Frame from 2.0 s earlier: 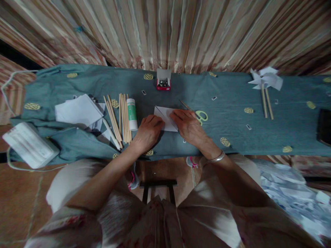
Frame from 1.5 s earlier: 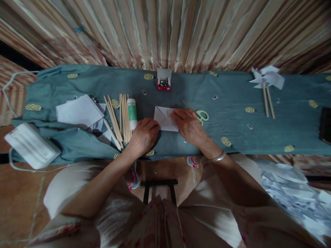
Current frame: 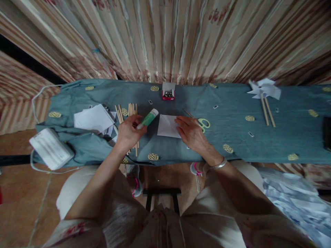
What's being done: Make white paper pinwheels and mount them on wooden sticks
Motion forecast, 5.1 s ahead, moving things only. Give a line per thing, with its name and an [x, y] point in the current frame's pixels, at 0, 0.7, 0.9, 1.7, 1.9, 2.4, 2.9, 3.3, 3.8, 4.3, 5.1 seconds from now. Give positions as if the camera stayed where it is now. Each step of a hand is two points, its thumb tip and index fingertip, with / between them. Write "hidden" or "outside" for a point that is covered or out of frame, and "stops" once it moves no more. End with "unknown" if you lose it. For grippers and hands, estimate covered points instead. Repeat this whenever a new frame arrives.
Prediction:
green and white glue tube: [148, 119] [179, 124] [185, 120] [196, 114] [191, 112] [183, 113] [183, 114] [182, 114] [180, 114] [179, 115] [177, 119]
white glue cap: [140, 127] [165, 131] [159, 126] [152, 120] stops
left hand: [145, 127]/[142, 119] [171, 127]/[169, 128] [164, 121]/[161, 122] [158, 120]/[157, 111] [172, 136]/[175, 129] [176, 145]/[176, 132] [175, 145]/[176, 131] [175, 145]/[176, 132] stops
right hand: [179, 127]/[173, 122] [179, 121]/[177, 124] [186, 114]/[185, 120] [189, 113]/[186, 117] [178, 114]/[180, 117] [172, 117]/[177, 120] [171, 120]/[179, 124] [170, 120]/[179, 123] [169, 121]/[177, 123] [168, 123]/[176, 124] [166, 127]/[174, 128]

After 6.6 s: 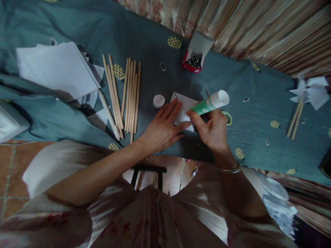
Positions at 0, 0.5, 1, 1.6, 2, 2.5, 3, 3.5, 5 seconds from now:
green and white glue tube: [206, 106] [206, 103] [206, 99] [205, 96] [203, 96] [215, 94] [202, 97] [206, 98] [239, 100]
right hand: [188, 112]/[195, 113] [188, 109]/[196, 111] [189, 106]/[196, 110] [186, 103]/[195, 108] [185, 104]/[193, 107] [198, 96]/[201, 107] [185, 105]/[192, 108] [188, 106]/[195, 110] [234, 94]/[220, 103]

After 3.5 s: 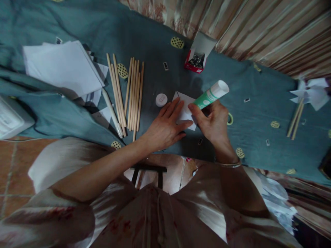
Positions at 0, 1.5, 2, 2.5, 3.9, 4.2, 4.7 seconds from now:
white paper square with diagonal cuts: [186, 111] [192, 111] [206, 115] [206, 115] [206, 115] [206, 115] [192, 115]
green and white glue tube: [208, 97] [241, 99] [237, 101] [219, 104] [198, 111] [192, 113] [170, 83]
white glue cap: [161, 100] [161, 100] [163, 99] [177, 102] [177, 111] [172, 115] [164, 107]
left hand: [182, 134]/[191, 123] [185, 136]/[192, 119] [165, 107]/[168, 92] [183, 110]/[177, 97] [185, 121]/[180, 107] [184, 122]/[183, 110] [164, 93]/[163, 85]
right hand: [190, 104]/[197, 109] [236, 94]/[222, 102] [239, 93]/[220, 104] [228, 95]/[213, 103] [204, 106]/[193, 111] [201, 111]/[188, 114] [198, 114]/[195, 111]

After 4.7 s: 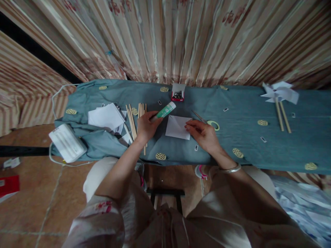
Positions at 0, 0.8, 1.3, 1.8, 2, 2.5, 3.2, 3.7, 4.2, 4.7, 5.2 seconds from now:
white paper square with diagonal cuts: [178, 127] [180, 126] [180, 126] [181, 126] [181, 126] [184, 131] stops
white glue cap: [162, 126] [155, 121] stops
left hand: [161, 119]/[160, 114] [181, 140]/[180, 137] [179, 138]/[178, 139] [181, 138]/[180, 138] [180, 137]/[178, 139] [181, 143]/[180, 144] [182, 146]/[182, 143] stops
right hand: [186, 127]/[185, 126] [193, 135]/[186, 132] [192, 139]/[187, 132] [189, 140]/[187, 133] [190, 139]/[187, 133] [191, 141]/[187, 137] [186, 140]/[185, 142] [186, 140]/[185, 141] [186, 140]/[186, 141] [189, 139]/[183, 138] [188, 141]/[180, 138]

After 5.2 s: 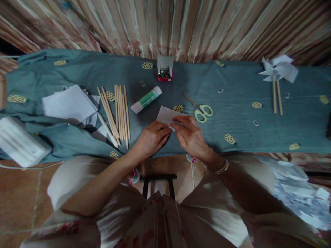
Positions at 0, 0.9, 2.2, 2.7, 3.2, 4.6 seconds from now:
left hand: [169, 134]/[172, 133] [170, 135]/[173, 132] [170, 136]/[169, 135] [171, 138]/[169, 137] [170, 139]/[172, 135] [171, 140]/[172, 139]
right hand: [177, 130]/[167, 127] [185, 123]/[176, 115] [182, 134]/[178, 131] [177, 131]/[176, 134] [175, 130]/[175, 131] [176, 131]/[172, 132]

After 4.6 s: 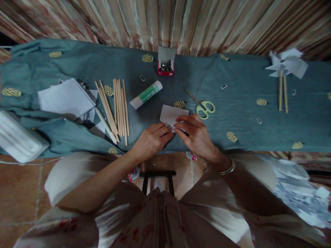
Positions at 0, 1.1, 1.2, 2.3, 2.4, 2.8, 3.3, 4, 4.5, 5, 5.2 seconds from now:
left hand: [171, 137]/[173, 137] [171, 137]/[172, 137] [171, 137]/[172, 137] [168, 133]/[166, 127] [170, 138]/[169, 131] [169, 135]/[169, 133] [169, 135]/[167, 135] [170, 137]/[170, 135] [169, 136]/[167, 135] [168, 139]/[168, 138] [167, 140]/[172, 134]
right hand: [176, 128]/[173, 129] [176, 131]/[166, 128] [176, 131]/[167, 128] [189, 125]/[182, 124] [187, 127]/[181, 127] [186, 126]/[182, 126] [180, 133]/[176, 133] [178, 126]/[174, 128] [184, 130]/[176, 128] [175, 130]/[173, 133] [175, 130]/[173, 133]

